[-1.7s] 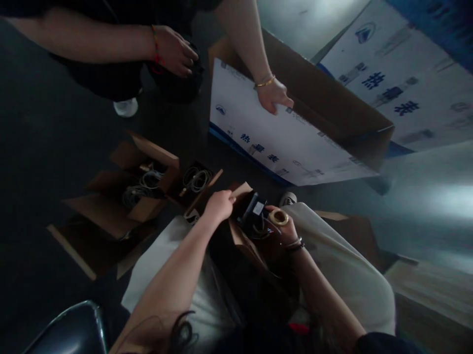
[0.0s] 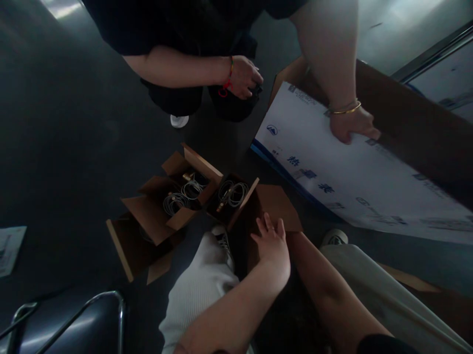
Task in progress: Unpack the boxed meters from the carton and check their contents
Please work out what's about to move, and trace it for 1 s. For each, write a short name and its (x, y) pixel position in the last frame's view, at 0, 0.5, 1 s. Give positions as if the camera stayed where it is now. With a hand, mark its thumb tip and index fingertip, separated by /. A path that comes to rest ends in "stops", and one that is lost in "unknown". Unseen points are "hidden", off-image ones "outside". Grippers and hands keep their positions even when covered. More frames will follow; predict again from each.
left hand: (275, 238)/(278, 219) (264, 232)/(262, 230) (262, 238)/(264, 242)

